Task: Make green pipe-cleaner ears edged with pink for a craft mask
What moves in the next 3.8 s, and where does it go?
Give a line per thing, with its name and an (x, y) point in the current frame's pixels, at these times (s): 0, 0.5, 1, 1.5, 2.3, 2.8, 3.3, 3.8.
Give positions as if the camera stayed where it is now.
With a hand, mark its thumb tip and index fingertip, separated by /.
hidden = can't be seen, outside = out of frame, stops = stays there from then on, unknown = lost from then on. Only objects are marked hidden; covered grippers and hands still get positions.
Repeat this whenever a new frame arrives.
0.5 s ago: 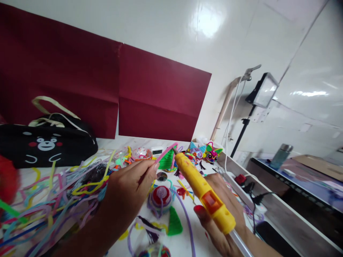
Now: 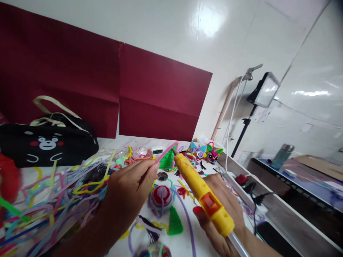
yellow hot glue gun: (203, 193) (195, 201) (195, 199) (193, 201) (195, 198) (194, 198) (194, 195) hidden
left hand: (156, 164)/(158, 171) (156, 164)/(158, 169) (158, 166)/(157, 178) (158, 166)/(158, 178) (157, 166)/(153, 177) (157, 165)/(154, 177) (156, 168)/(156, 173) (155, 167)/(155, 174)
right hand: (201, 210)/(196, 201) (196, 222)/(190, 204) (195, 221)/(191, 204) (193, 222)/(189, 206) (195, 220)/(191, 206) (195, 220)/(190, 204) (196, 217)/(191, 206) unknown

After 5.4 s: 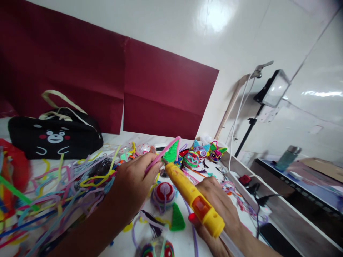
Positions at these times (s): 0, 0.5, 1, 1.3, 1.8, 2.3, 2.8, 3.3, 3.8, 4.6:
yellow hot glue gun: (194, 198) (195, 197) (196, 195) (197, 194) (204, 189) (196, 196) (197, 200) (213, 202) (207, 232) (207, 232)
green ear with pink pipe-cleaner edging: (170, 152) (171, 152) (171, 152) (171, 152) (170, 156) (172, 153) (171, 152) (171, 152) (180, 163) (190, 173)
left hand: (158, 161)/(158, 168) (158, 161)/(159, 170) (158, 162)/(158, 170) (157, 163)/(157, 172) (158, 164)/(157, 172) (158, 162)/(158, 171) (157, 161)/(157, 168) (159, 163)/(157, 169) (170, 175)/(166, 182) (179, 174)/(182, 165)

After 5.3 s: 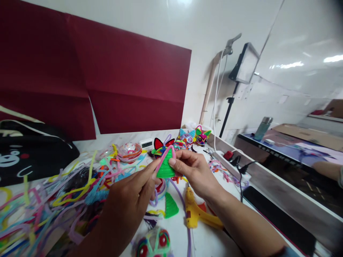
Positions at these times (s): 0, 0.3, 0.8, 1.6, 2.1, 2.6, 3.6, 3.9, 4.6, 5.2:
green ear with pink pipe-cleaner edging: (166, 165) (166, 165) (167, 165) (166, 166) (166, 166) (165, 167) (165, 167) (164, 167) (149, 154) (160, 161)
left hand: (153, 178)/(161, 160) (154, 177)/(161, 160) (155, 180)/(164, 159) (154, 179)/(164, 159) (158, 174)/(162, 162) (159, 174)/(158, 177) (160, 174)/(157, 177) (159, 172)/(155, 177) (146, 163)/(143, 163) (157, 171)/(152, 170)
right hand: (169, 159)/(170, 164) (169, 160)/(171, 166) (169, 162)/(172, 166) (167, 162)/(171, 166) (167, 162)/(172, 166) (166, 163)/(171, 167) (165, 163)/(170, 168) (164, 164)/(169, 168) (167, 156)/(165, 162) (158, 171)/(162, 168)

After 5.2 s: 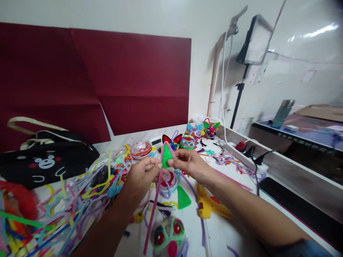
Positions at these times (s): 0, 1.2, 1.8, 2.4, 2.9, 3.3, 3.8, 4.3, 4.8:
left hand: (165, 166)/(161, 165) (168, 167)/(165, 165) (170, 166)/(165, 164) (170, 165)/(164, 164) (169, 167)/(165, 166) (169, 164)/(164, 164) (167, 164)/(167, 166) (165, 163)/(167, 163) (160, 166)/(171, 163)

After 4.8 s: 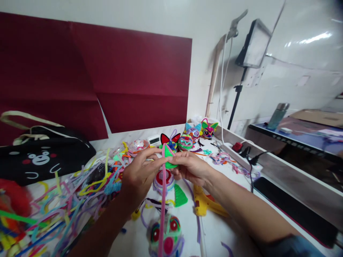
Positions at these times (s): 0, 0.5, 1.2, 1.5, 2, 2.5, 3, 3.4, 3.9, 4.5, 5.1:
yellow hot glue gun: (202, 203) (202, 203) (202, 203) (202, 203) (202, 203) (200, 200) (200, 199) (205, 190) (196, 170) (188, 172) (191, 170)
green ear with pink pipe-cleaner edging: (168, 157) (169, 161) (161, 158) (159, 159) (157, 158) (159, 158) (160, 159) (161, 160) (163, 163) stops
left hand: (158, 164)/(170, 161) (158, 166)/(169, 165) (156, 159)/(157, 158) (157, 159)/(155, 157) (158, 159)/(152, 156) (158, 159)/(154, 156) (159, 160)/(155, 157) (158, 160)/(155, 157) (160, 160)/(159, 159) (161, 163)/(162, 162) (161, 164)/(162, 162)
right hand: (167, 160)/(171, 164) (165, 159)/(167, 165) (173, 143)/(171, 157) (175, 144)/(174, 155) (205, 196)/(198, 189) (208, 206)/(202, 195) (208, 211)/(207, 199) (218, 200)/(210, 189) (204, 196)/(200, 179) (200, 198)/(191, 183) (203, 195)/(192, 183)

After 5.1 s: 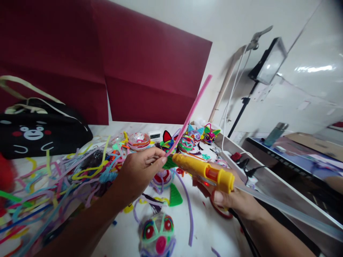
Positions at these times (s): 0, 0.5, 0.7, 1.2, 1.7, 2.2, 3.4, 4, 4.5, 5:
yellow hot glue gun: (204, 172) (203, 172) (203, 172) (203, 173) (203, 174) (215, 169) (202, 210) stops
right hand: (213, 199)/(198, 185) (212, 197)/(198, 185) (213, 198)/(198, 185) (213, 200)/(202, 187) (214, 203)/(202, 189) (217, 196)/(211, 179) (176, 168)/(176, 163) (175, 162)/(175, 165) (175, 160)/(175, 165) (175, 159)/(175, 164)

